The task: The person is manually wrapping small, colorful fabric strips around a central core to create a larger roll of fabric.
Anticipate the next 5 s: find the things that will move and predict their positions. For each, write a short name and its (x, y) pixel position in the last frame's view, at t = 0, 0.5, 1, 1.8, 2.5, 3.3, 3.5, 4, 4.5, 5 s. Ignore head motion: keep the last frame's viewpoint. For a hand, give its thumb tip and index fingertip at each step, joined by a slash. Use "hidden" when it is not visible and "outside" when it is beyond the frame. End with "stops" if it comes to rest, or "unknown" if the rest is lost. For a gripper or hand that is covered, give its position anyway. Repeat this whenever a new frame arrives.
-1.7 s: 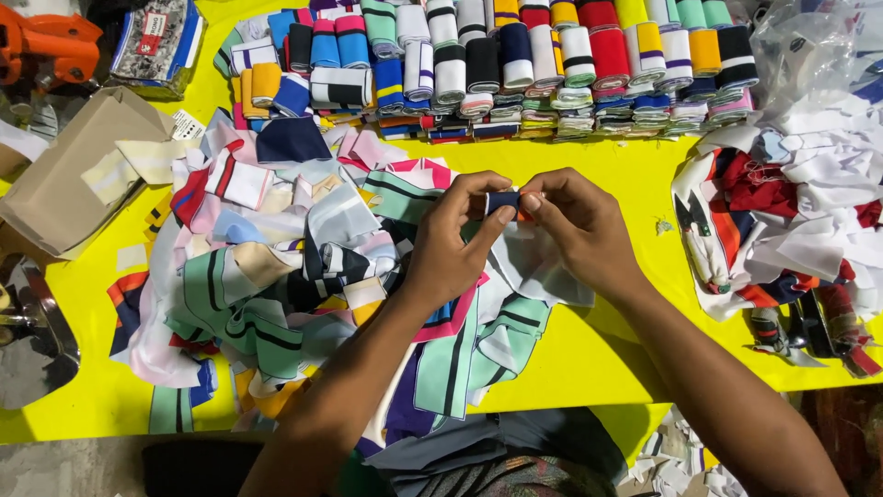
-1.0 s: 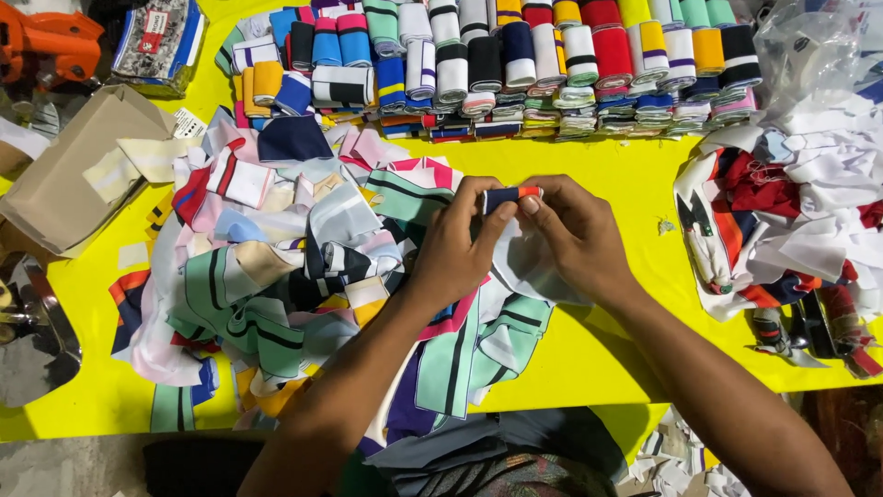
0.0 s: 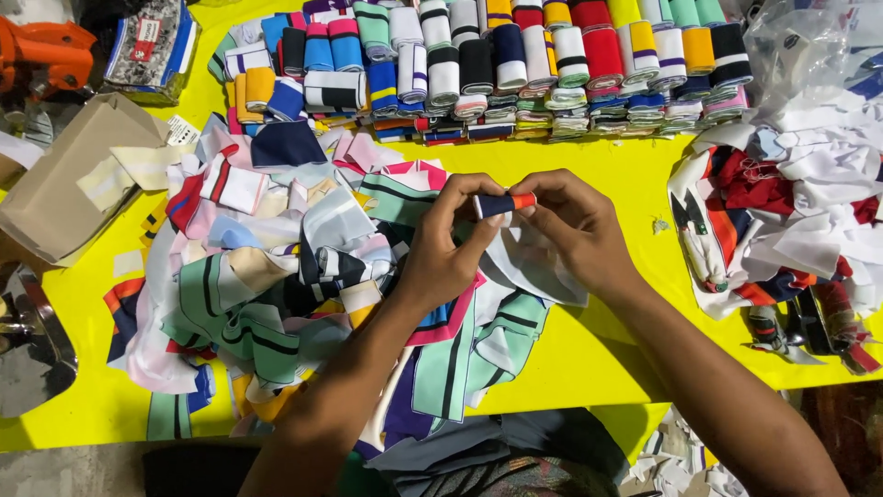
left hand: (497, 217)/(497, 194) (506, 217)/(506, 188) (503, 214)/(499, 197) (499, 217)/(497, 194) (503, 214)/(499, 197) (497, 216)/(492, 186) (499, 215)/(494, 186) (491, 200)/(489, 195) (487, 209)/(496, 197) (475, 212)/(499, 200)
right hand: (528, 210)/(517, 189) (524, 212)/(509, 188) (522, 217)/(511, 195) (536, 207)/(522, 179) (525, 214)/(512, 195) (532, 221)/(517, 190) (522, 210)/(510, 190) (516, 214)/(498, 181) (516, 217)/(508, 193) (538, 216)/(522, 195)

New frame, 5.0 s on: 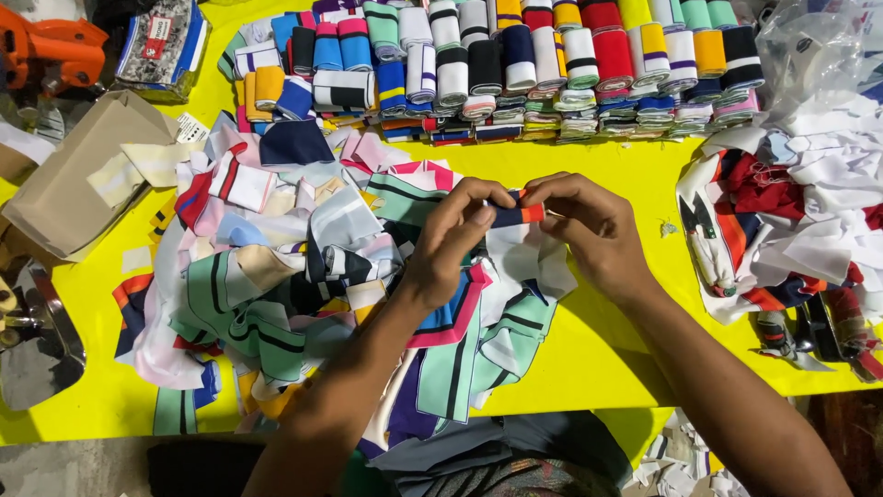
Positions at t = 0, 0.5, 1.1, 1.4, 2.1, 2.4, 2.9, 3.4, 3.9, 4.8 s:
navy and orange fabric strip roll: (516, 214) (513, 201) (512, 201) (513, 212) (513, 203) (508, 196) (509, 199) stops
left hand: (484, 212)/(507, 201) (509, 211)/(508, 204) (504, 208)/(509, 195) (507, 216)/(513, 208) (492, 220)/(501, 186) (501, 216)/(498, 178) (512, 218)/(502, 169) (508, 208)/(505, 194) (493, 209)/(501, 186) (507, 209)/(505, 191)
right hand: (546, 218)/(531, 196) (530, 218)/(522, 189) (531, 219)/(521, 196) (535, 217)/(523, 203) (534, 215)/(529, 189) (534, 203)/(528, 167) (530, 211)/(517, 189) (538, 214)/(524, 199) (538, 209)/(529, 186) (524, 219)/(517, 187)

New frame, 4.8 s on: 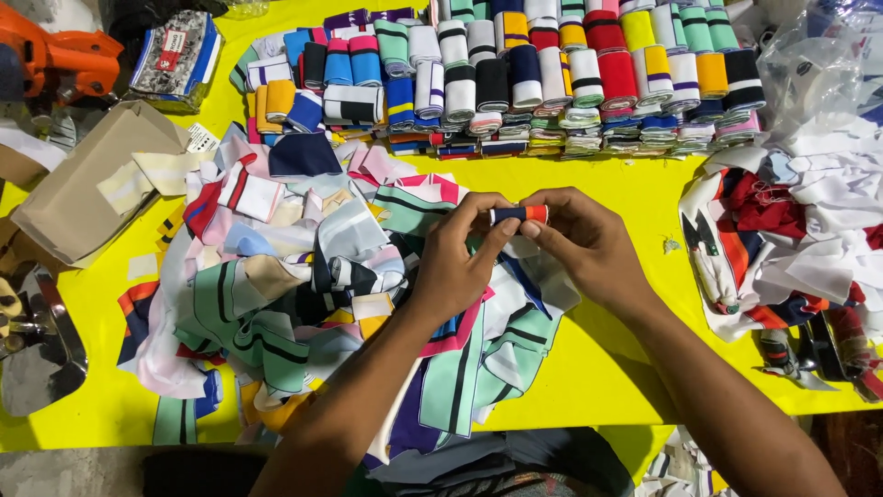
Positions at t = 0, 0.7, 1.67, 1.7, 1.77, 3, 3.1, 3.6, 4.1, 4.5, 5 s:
navy and orange fabric strip roll: (519, 215) (515, 217) (515, 212) (516, 215) (518, 218) (527, 196) (516, 171) (400, 99) (398, 92) (389, 102) (401, 87)
mint green black-striped fabric strip with pale backing: (411, 214) (411, 214) (411, 214) (411, 214) (411, 214) (411, 214) (411, 214) (411, 214) (411, 214) (411, 214) (444, 229)
left hand: (512, 224)/(509, 205) (508, 224)/(503, 207) (509, 225)/(506, 201) (511, 227)/(507, 200) (508, 226)/(507, 197) (519, 219)/(507, 214) (501, 215)/(489, 205) (421, 171)/(418, 157) (415, 161)/(411, 138) (411, 168)/(404, 148) (472, 254)/(461, 225)
right hand: (528, 233)/(521, 202) (562, 193)/(538, 203) (535, 234)/(522, 202) (536, 233)/(522, 202) (534, 232)/(520, 203) (544, 197)/(554, 164) (533, 162)/(538, 146) (409, 76)/(397, 71) (405, 65)/(398, 52) (393, 93)/(394, 74) (491, 252)/(489, 240)

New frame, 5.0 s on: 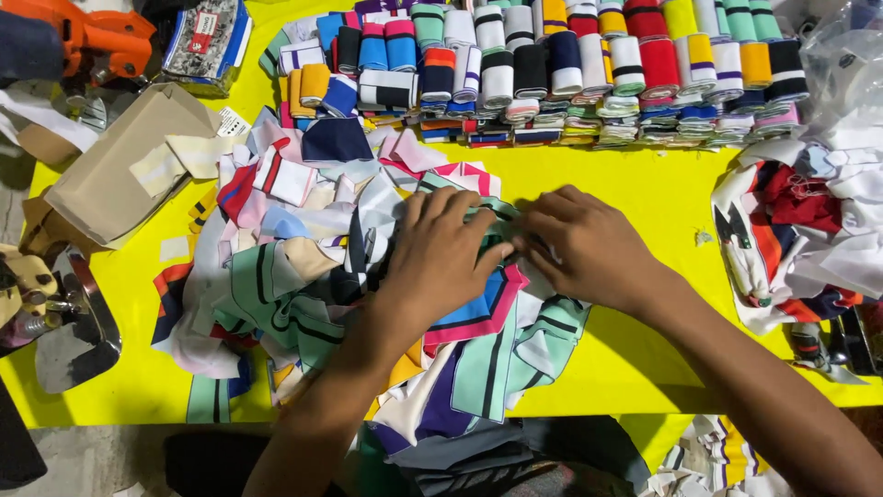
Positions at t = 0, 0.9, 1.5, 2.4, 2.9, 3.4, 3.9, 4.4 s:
mint green black-striped fabric strip with pale backing: (497, 221) (633, 238) (619, 228) (598, 239) (600, 240) (604, 249) (602, 249) (637, 240)
left hand: (502, 247)/(490, 218) (529, 265)/(540, 230) (487, 211)/(496, 202) (557, 219)/(554, 218) (533, 208)/(551, 204) (550, 217)/(554, 213) (557, 220)/(556, 215) (574, 278)/(572, 262)
right hand: (521, 246)/(519, 234) (662, 205)/(642, 182) (651, 231)/(628, 220) (578, 225)/(569, 205) (592, 218)/(568, 207) (577, 223)/(563, 205) (580, 226)/(566, 210) (643, 184)/(637, 169)

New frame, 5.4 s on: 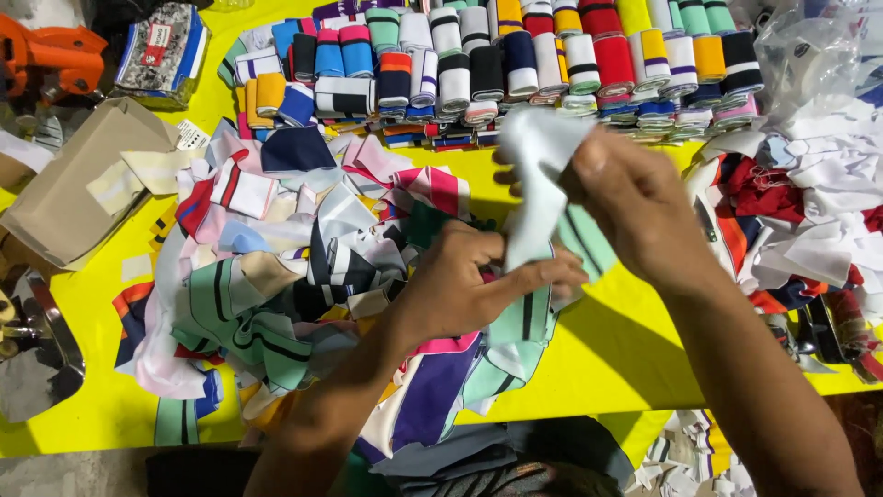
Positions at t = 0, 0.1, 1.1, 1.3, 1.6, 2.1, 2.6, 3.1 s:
mint green black-striped fabric strip with pale backing: (535, 214) (514, 230) (515, 217) (516, 217) (517, 216) (537, 196) (536, 198) (523, 206)
left hand: (558, 278)/(565, 265) (535, 229)/(546, 212) (530, 181)/(518, 179) (548, 187)/(513, 167) (547, 174)/(530, 141) (548, 197)/(525, 142) (555, 205)/(552, 152) (551, 201)/(570, 159)
right hand: (584, 164)/(540, 178) (579, 202)/(507, 219) (543, 294)/(505, 284) (515, 297)/(490, 253) (490, 301)/(502, 311) (532, 264)/(548, 271) (524, 266)/(527, 268) (514, 279)/(521, 254)

